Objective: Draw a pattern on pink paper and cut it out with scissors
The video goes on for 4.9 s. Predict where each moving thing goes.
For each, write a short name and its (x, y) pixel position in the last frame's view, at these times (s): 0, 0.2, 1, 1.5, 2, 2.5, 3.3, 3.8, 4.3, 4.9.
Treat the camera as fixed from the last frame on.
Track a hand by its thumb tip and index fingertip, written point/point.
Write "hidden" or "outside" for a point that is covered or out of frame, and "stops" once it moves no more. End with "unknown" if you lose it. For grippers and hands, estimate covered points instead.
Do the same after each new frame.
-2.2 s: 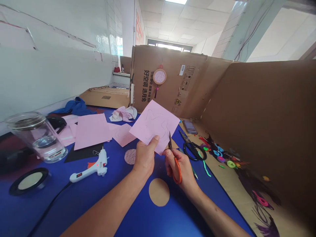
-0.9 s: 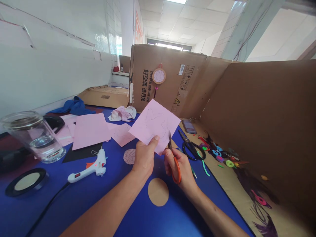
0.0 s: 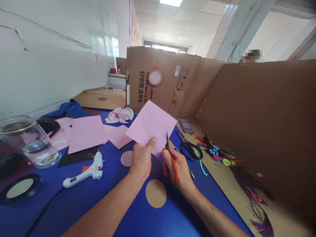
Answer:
left hand: (159, 136)/(153, 130) (159, 136)/(154, 130) (160, 135)/(153, 129) (161, 136)/(154, 130) (161, 136)/(155, 130) (161, 135)/(154, 129) (159, 134)/(149, 127) stops

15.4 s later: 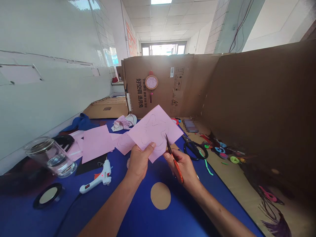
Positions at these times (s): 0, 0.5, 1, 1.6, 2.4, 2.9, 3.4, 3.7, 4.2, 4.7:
left hand: (158, 141)/(154, 135) (159, 142)/(154, 135) (159, 142)/(154, 135) (159, 142)/(154, 135) (159, 142)/(153, 133) (160, 143)/(155, 137) (152, 137)/(148, 130) (155, 139)/(148, 129) stops

